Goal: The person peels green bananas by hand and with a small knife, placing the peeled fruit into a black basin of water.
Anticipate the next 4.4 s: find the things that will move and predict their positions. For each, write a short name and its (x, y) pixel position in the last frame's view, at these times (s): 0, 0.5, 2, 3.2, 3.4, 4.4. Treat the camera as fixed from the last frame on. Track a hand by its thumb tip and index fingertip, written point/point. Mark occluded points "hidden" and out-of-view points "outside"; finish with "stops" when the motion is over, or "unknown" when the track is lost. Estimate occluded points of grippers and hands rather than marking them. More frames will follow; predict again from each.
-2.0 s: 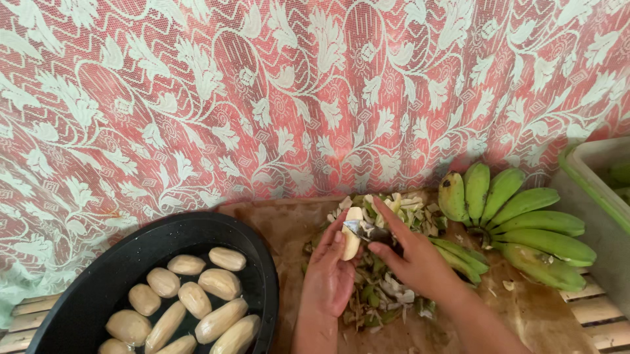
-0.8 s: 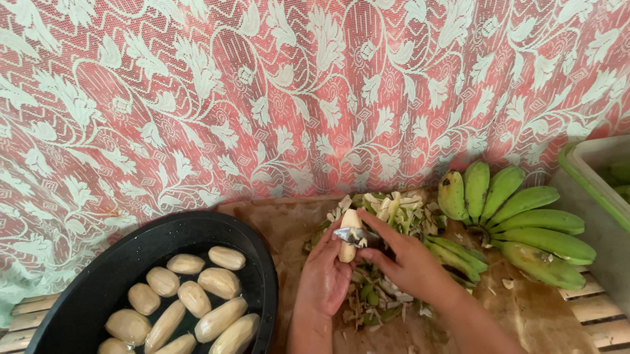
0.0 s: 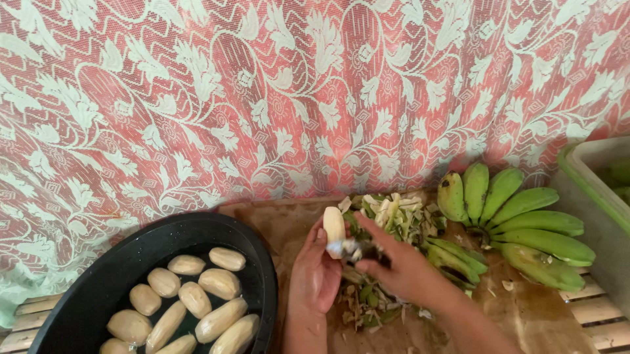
peeled banana: (335, 231) (345, 237) (349, 240) (353, 251) (345, 242) (328, 228)
small knife with yellow handle: (360, 251) (372, 231) (373, 224) (375, 226) (361, 259) (342, 254)
left hand: (320, 231)/(329, 214) (329, 235)/(341, 219) (334, 236)/(345, 219) (336, 234)/(352, 226) (329, 234)/(345, 222) (315, 231)/(312, 211)
right hand: (356, 266)/(355, 210) (370, 243)/(376, 197) (376, 242)/(371, 216) (373, 241)/(385, 191) (360, 275)/(362, 213) (343, 272)/(344, 224)

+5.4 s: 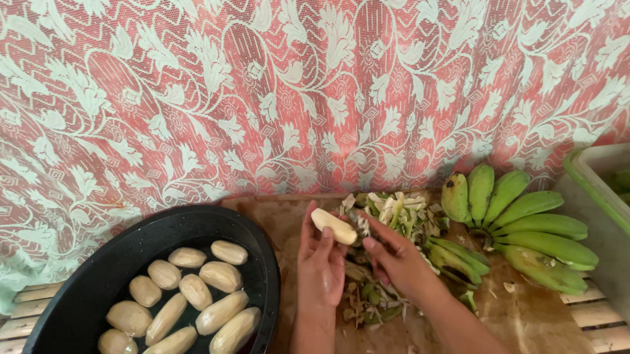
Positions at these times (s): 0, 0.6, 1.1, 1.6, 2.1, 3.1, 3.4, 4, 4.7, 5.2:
peeled banana: (334, 226) (331, 228) (332, 227) (331, 224) (339, 230) (341, 237) (330, 232) (342, 239) stops
small knife with yellow handle: (363, 229) (354, 243) (359, 239) (351, 255) (362, 238) (388, 225) (369, 237) (369, 233) (376, 227) (358, 252)
left hand: (328, 230)/(315, 205) (317, 233)/(323, 213) (320, 230)/(322, 208) (321, 228)/(322, 205) (326, 230)/(330, 210) (335, 251)/(340, 216) (316, 230)/(327, 210) (329, 240)/(338, 215) (332, 243)/(341, 216) (327, 233)/(341, 215)
right hand: (365, 244)/(362, 215) (351, 256)/(347, 217) (358, 255)/(348, 222) (356, 272)/(345, 231) (365, 253)/(355, 221) (387, 234)/(381, 214) (370, 252)/(359, 225) (367, 251)/(377, 200) (374, 242)/(389, 198) (361, 268)/(363, 213)

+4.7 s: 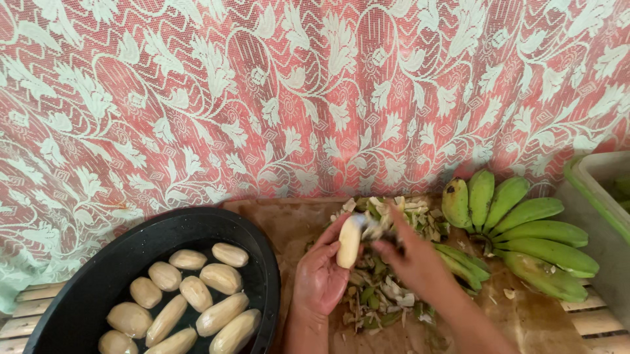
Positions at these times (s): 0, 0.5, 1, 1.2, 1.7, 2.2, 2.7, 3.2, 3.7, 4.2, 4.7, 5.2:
peeled banana: (348, 242) (345, 241) (341, 245) (339, 238) (340, 239) (297, 228) (239, 286) stops
small knife with yellow handle: (378, 230) (361, 255) (371, 244) (354, 265) (374, 239) (385, 233) (419, 209) (531, 182) (469, 199) (492, 212) (384, 229) (367, 233)
green banana: (459, 269) (459, 269) (459, 269) (459, 269) (459, 269) (459, 269) (469, 275) (476, 279) (420, 219) (350, 212) (331, 218) (346, 223)
green banana: (467, 262) (467, 262) (467, 262) (467, 262) (467, 262) (467, 262) (477, 265) (485, 268) (450, 216) (469, 212) (461, 257) (461, 257)
left hand: (334, 245)/(344, 218) (330, 236)/(344, 218) (325, 231)/(345, 221) (321, 231)/(338, 218) (321, 230)/(339, 218) (307, 234)/(287, 215) (397, 232)/(390, 200) (461, 289)/(474, 254) (435, 236)/(404, 176) (348, 214)/(322, 190) (318, 224)/(313, 213) (335, 228)/(334, 216)
right hand: (376, 244)/(392, 201) (362, 270)/(365, 216) (367, 256)/(366, 213) (355, 281)/(357, 218) (372, 252)/(381, 210) (383, 244)/(389, 207) (411, 223)/(427, 192) (531, 189)/(533, 179) (433, 216)/(441, 199) (490, 191)/(472, 193) (385, 245)/(384, 217) (370, 247)/(378, 217)

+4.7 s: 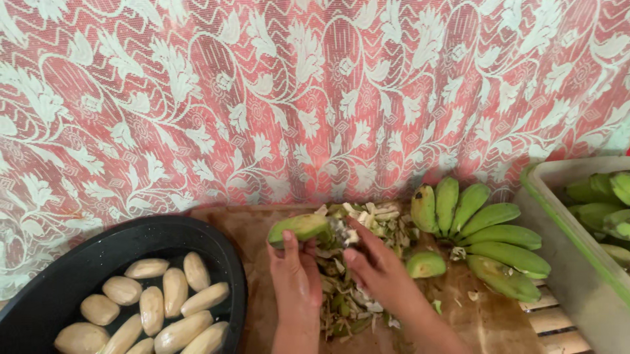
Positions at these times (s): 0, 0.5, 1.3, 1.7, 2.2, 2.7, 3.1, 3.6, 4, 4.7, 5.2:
small knife with yellow handle: (349, 239) (334, 243) (343, 249) (365, 222) (371, 229) (360, 238) (353, 262) (355, 259) (357, 252) (380, 235) (316, 272)
green banana: (298, 229) (312, 234) (307, 244) (332, 254) (313, 241) (329, 250) (331, 256) (332, 256) (337, 261) (302, 240) (298, 237)
left hand: (286, 235)/(281, 224) (302, 238)/(302, 226) (293, 235)/(304, 230) (339, 253)/(315, 219) (326, 251)/(311, 220) (325, 253)/(327, 233) (318, 254)/(328, 246) (327, 261)/(331, 245) (328, 263)/(336, 250) (284, 241)/(300, 222) (284, 238)/(303, 229)
right hand: (350, 255)/(350, 227) (336, 257)/(345, 228) (342, 256)/(342, 249) (365, 225)/(366, 230) (367, 238)/(382, 217) (359, 255)/(374, 209) (353, 274)/(343, 236) (353, 260)/(342, 238) (356, 258)/(348, 250) (377, 241)/(376, 222) (316, 288)/(316, 240)

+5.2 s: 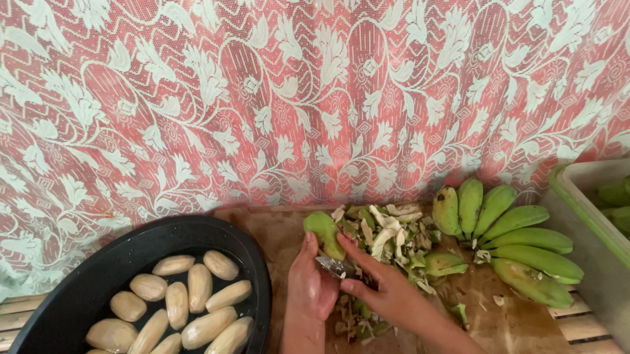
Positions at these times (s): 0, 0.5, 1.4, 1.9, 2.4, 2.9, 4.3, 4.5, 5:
small knife with yellow handle: (343, 269) (342, 258) (354, 252) (368, 253) (376, 248) (364, 254) (368, 250) (374, 250) (385, 248)
green banana: (324, 234) (318, 229) (326, 234) (341, 234) (347, 240) (348, 235) (343, 234) (347, 236) (350, 239)
left hand: (309, 234)/(327, 225) (304, 237)/(324, 227) (318, 244)/(320, 229) (334, 239)/(334, 222) (331, 237)/(335, 223) (336, 240)/(337, 227) (342, 240)/(336, 224) (342, 239)/(339, 223) (340, 239)/(345, 224)
right hand: (343, 286)/(342, 236) (342, 271)/(337, 236) (355, 261)/(348, 235) (365, 259)/(357, 230) (381, 251)/(371, 228) (363, 264)/(362, 226) (366, 258)/(364, 229) (376, 254)/(368, 229) (390, 250)/(377, 234)

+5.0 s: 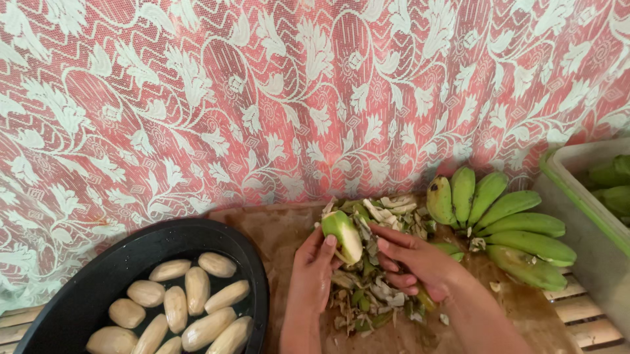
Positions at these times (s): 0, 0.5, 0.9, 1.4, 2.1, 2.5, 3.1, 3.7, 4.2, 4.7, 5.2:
small knife with yellow handle: (377, 243) (372, 247) (374, 243) (402, 225) (358, 251) (370, 248) (365, 249) (395, 239) (363, 251) (371, 250) (366, 253)
green banana: (342, 236) (347, 234) (345, 235) (313, 225) (336, 234) (339, 238) (342, 241) (329, 242) (345, 242) (344, 241) (337, 236)
left hand: (331, 237)/(337, 221) (342, 238)/(340, 222) (339, 238)/(335, 218) (303, 234)/(308, 218) (336, 236)/(330, 214) (338, 240)/(332, 217) (345, 246)/(337, 221) (324, 247)/(323, 221) (341, 250)/(335, 223) (344, 255)/(340, 227) (332, 244)/(326, 221)
right hand: (381, 245)/(369, 229) (366, 251)/(363, 221) (377, 243)/(364, 223) (404, 218)/(391, 210) (360, 259)/(356, 229) (372, 249)/(357, 235) (367, 256)/(358, 232) (392, 228)/(380, 217) (363, 261)/(353, 228) (375, 249)/(359, 233) (365, 258)/(351, 232)

